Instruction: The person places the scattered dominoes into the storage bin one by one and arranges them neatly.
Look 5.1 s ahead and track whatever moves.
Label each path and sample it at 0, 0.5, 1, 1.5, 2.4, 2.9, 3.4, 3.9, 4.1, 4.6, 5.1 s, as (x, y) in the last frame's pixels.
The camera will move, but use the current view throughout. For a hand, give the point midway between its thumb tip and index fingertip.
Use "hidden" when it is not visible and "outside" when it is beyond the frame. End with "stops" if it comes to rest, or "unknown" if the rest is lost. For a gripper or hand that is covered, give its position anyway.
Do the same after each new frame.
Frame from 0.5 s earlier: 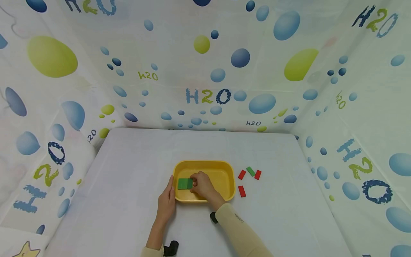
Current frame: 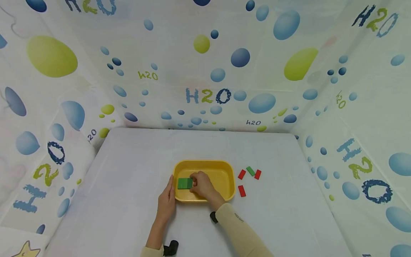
right hand: (185, 185) (185, 181) (196, 174) (222, 172) (242, 186) (239, 190) (237, 191) (237, 192) (237, 192) (238, 192) (244, 190)

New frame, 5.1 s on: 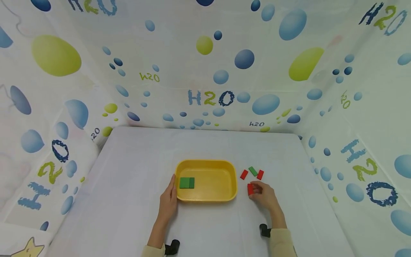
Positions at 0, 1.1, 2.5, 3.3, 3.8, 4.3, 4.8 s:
red domino: (250, 189) (251, 176) (206, 176) (199, 180) stops
right hand: (245, 189) (246, 177) (201, 176) (194, 181) stops

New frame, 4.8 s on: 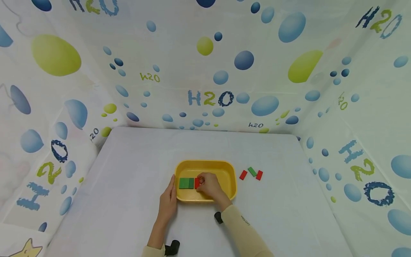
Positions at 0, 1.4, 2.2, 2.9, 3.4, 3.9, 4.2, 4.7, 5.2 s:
right hand: (191, 184) (191, 185) (194, 178) (232, 161) (258, 163) (259, 170) (257, 174) stops

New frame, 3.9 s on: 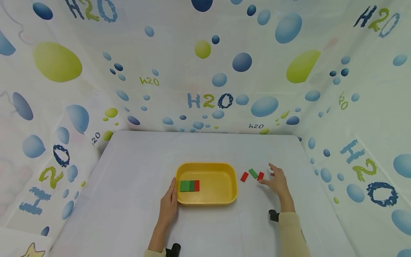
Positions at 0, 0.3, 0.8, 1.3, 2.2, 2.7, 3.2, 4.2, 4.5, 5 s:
red domino: (261, 176) (261, 176) (261, 176) (261, 176) (262, 176) (265, 174) (262, 167) (221, 170) (211, 174) (204, 181)
right hand: (260, 172) (258, 176) (257, 177) (256, 178) (257, 177) (260, 175) (257, 168) (216, 170) (207, 174) (199, 181)

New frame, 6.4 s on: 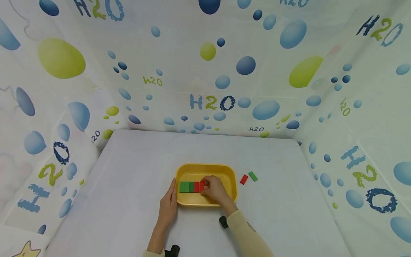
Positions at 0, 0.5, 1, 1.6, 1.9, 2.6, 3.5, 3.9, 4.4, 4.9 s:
right hand: (196, 188) (195, 188) (196, 188) (195, 188) (195, 188) (195, 188) (207, 178) (242, 165) (256, 172) (254, 181)

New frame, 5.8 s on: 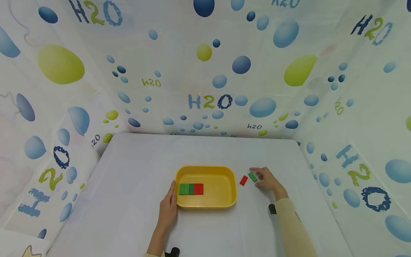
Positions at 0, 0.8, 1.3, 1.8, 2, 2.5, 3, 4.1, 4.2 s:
light green domino: (253, 177) (252, 177) (251, 182) (251, 183) (252, 183) (253, 183) (249, 181) (208, 185) (206, 186)
right hand: (248, 177) (247, 178) (248, 180) (249, 181) (250, 181) (250, 181) (247, 179) (209, 180) (206, 182)

